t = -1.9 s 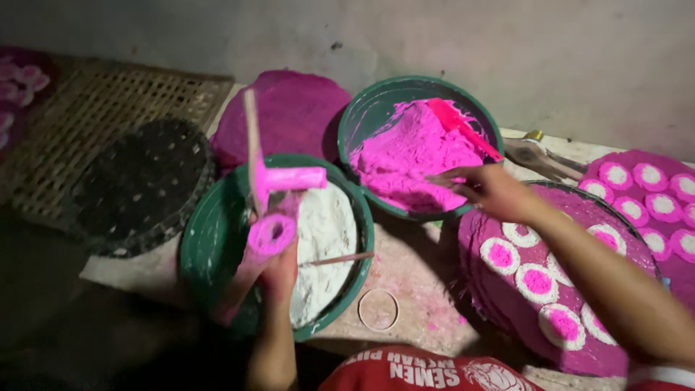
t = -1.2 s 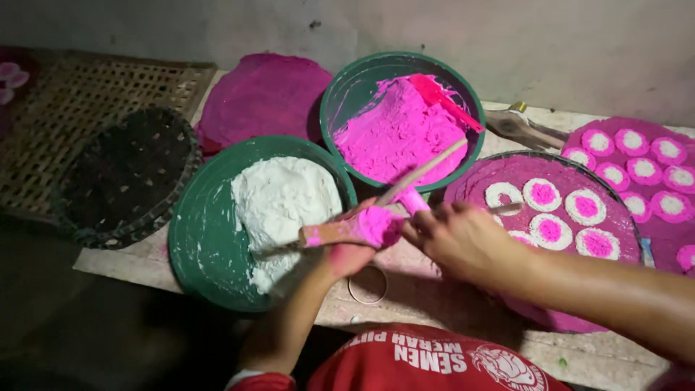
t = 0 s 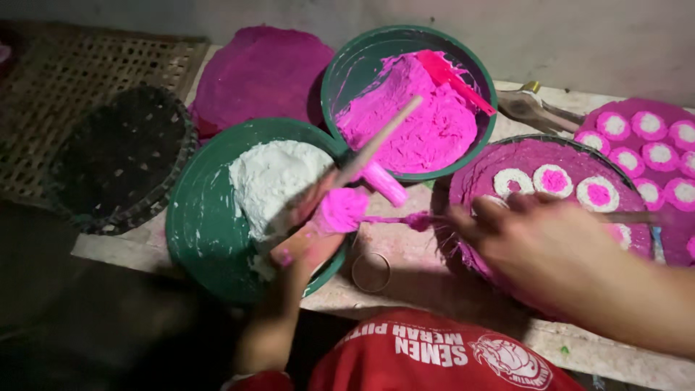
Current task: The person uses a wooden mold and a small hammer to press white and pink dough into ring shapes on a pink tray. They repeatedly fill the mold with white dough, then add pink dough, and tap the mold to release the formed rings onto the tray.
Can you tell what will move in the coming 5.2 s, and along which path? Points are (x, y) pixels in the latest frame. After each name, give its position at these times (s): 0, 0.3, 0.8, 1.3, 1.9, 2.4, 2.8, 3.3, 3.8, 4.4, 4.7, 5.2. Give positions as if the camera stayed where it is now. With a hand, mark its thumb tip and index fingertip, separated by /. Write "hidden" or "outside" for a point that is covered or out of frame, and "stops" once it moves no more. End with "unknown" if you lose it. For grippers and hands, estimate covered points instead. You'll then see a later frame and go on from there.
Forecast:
wooden dough press with brass nozzle: (343, 206) (371, 215) (335, 186) (336, 178) (290, 171) (436, 225) (455, 297) (540, 276) (602, 206) (554, 188) (561, 180) (582, 175)
wooden spatula stick with pink-stained tip: (443, 220) (504, 234) (385, 213) (398, 217) (404, 219) (367, 151) stops
left hand: (360, 213)/(346, 171) (377, 222)/(365, 178) (358, 186)/(314, 148) (350, 173)/(288, 137) (308, 173)/(263, 138) (428, 280)/(461, 260) (513, 322)/(529, 306) outside (606, 80)/(637, 81) (546, 87)/(556, 91) (553, 77)/(564, 80) (545, 167)/(525, 147)
right hand: (490, 252)/(449, 204) (431, 248)/(413, 219) (404, 241)/(384, 205) (409, 238)/(396, 210) (426, 238)/(409, 217) (538, 180)/(475, 138) (583, 356)/(578, 340) outside/(644, 299) outside/(654, 218) (638, 172)/(610, 196) (637, 170)/(621, 200) (661, 174)/(626, 201)

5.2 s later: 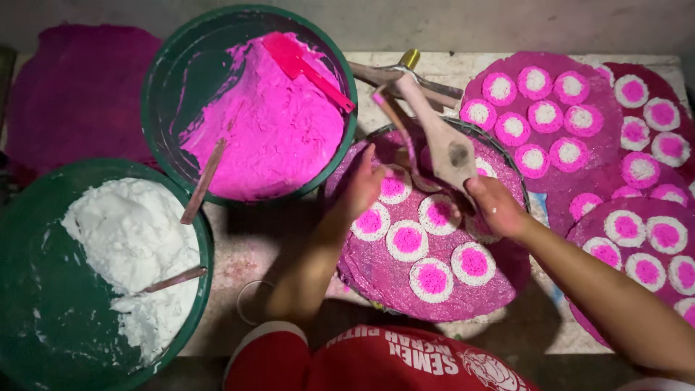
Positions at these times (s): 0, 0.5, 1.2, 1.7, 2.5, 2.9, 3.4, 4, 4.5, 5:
wooden dough press with brass nozzle: (443, 154) (440, 199) (287, 282) (292, 286) stops
round pink mesh sheet with dough rings: (432, 223) (432, 223) (432, 223) (425, 228) (437, 235) (454, 249) (611, 291) (648, 285) (676, 304) (676, 304)
left hand: (387, 171)/(371, 147) (273, 247)/(229, 215) (236, 329)/(227, 298) (336, 236)/(346, 215) (373, 197)/(371, 185) (402, 199)/(398, 194) (545, 200)/(542, 198) (585, 189)/(582, 183) (492, 276)/(497, 259) (409, 293)/(411, 275)
right hand: (475, 178)/(457, 202) (468, 262)/(437, 253) (300, 359)/(315, 320) (504, 281)/(523, 270) (534, 276)/(539, 276) (552, 273)/(553, 271) outside (684, 362)/(691, 361) (509, 316)/(510, 295) (641, 339)/(666, 314)

